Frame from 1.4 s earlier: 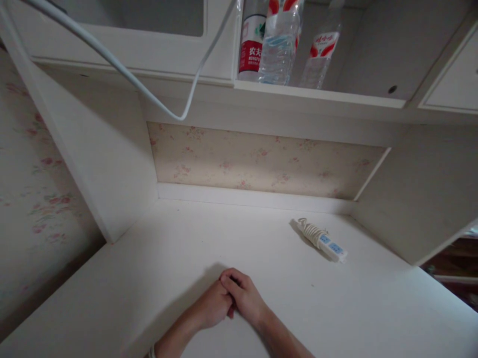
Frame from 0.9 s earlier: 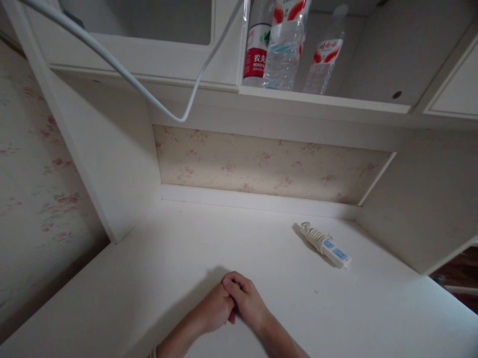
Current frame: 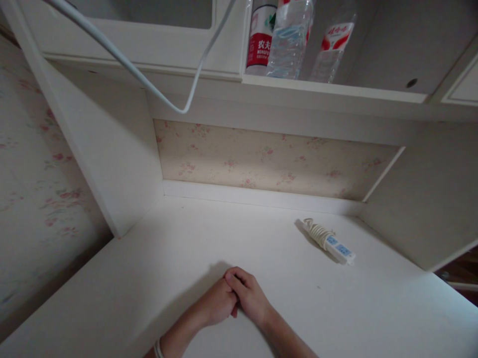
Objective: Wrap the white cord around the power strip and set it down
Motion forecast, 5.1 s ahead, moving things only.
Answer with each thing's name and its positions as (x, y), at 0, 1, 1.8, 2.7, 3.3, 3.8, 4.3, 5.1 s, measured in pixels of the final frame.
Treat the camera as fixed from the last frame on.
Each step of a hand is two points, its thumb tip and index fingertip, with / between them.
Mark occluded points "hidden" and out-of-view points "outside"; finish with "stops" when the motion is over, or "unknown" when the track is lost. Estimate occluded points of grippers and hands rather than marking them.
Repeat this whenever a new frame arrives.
white power strip with blue sockets and cord: (330, 243) (330, 243) (330, 243) (327, 240) (284, 240) (227, 241) (226, 251) (231, 262)
left hand: (238, 297)/(244, 302) (237, 298)/(243, 305) (236, 298)/(243, 306) (236, 295)/(244, 301) (244, 286)/(248, 284) (233, 257)/(232, 243) (239, 272)/(241, 254) (231, 276)/(238, 260)
right hand: (227, 273)/(225, 286) (228, 274)/(225, 285) (227, 274)/(225, 285) (327, 249)/(335, 240) unknown

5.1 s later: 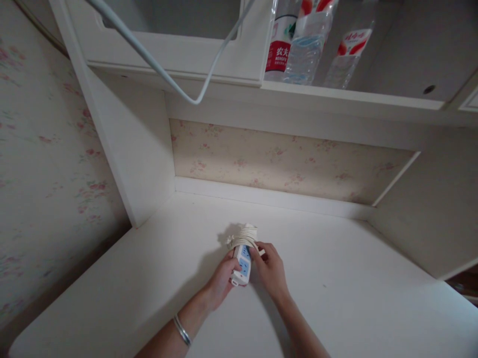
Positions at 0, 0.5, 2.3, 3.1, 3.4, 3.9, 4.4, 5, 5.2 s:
white power strip with blue sockets and cord: (243, 254) (241, 248) (248, 256) (250, 260) (230, 244) (236, 243) (226, 234) (241, 275) (233, 251)
left hand: (241, 268)/(247, 254) (237, 257)/(244, 252) (232, 262)/(243, 259) (227, 271)/(245, 265) (220, 246)/(228, 248) (221, 249)/(232, 248) (218, 240)/(224, 239) (226, 275)/(240, 272) (225, 253)/(232, 253)
right hand: (253, 249)/(251, 245) (266, 244)/(262, 248) unknown

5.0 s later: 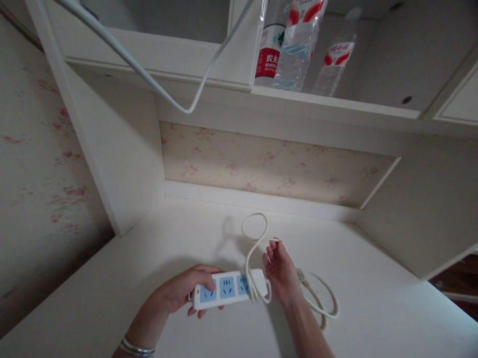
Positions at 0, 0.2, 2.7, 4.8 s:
white power strip with blue sockets and cord: (230, 288) (222, 261) (159, 231) (153, 234)
left hand: (215, 287)/(231, 282) (215, 262)/(223, 262) (152, 234)/(147, 245) (175, 240)/(172, 237)
right hand: (279, 243)/(276, 241) (285, 243)/(283, 243) (236, 281)/(227, 289) unknown

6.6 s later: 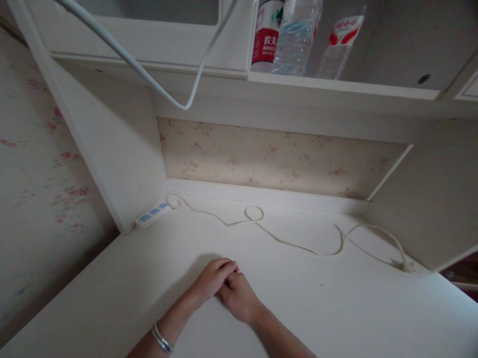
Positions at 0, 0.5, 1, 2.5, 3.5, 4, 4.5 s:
left hand: (235, 263)/(239, 273) (235, 263)/(239, 274) (235, 263)/(239, 274) (235, 264)/(239, 273) (237, 264)/(239, 277) (240, 270)/(241, 282) (243, 267)/(245, 264)
right hand: (220, 287)/(217, 295) (219, 288)/(218, 295) (219, 288)/(217, 296) (219, 287)/(216, 296) (225, 294)/(223, 303) (342, 239)/(342, 239) (318, 229)/(313, 231)

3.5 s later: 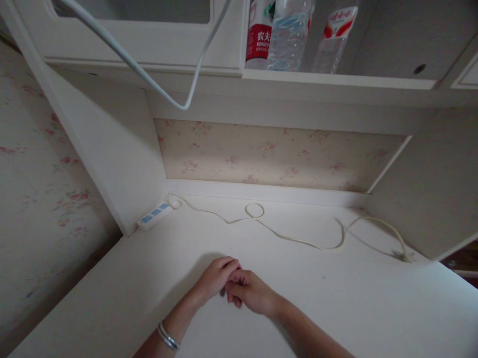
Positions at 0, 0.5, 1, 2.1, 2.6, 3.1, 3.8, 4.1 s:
left hand: (239, 260)/(242, 272) (242, 266)/(245, 277) (246, 263)/(248, 260) (240, 241)/(242, 234) (242, 254)/(243, 242) (234, 261)/(235, 261) (229, 261)/(228, 261) (229, 251)/(228, 255)
right hand: (229, 289)/(227, 297) (343, 231)/(343, 231) (319, 222)/(314, 225) (295, 201)/(292, 196) (275, 211)/(271, 208) (304, 241)/(297, 240) (371, 211)/(365, 214) (340, 228)/(340, 231)

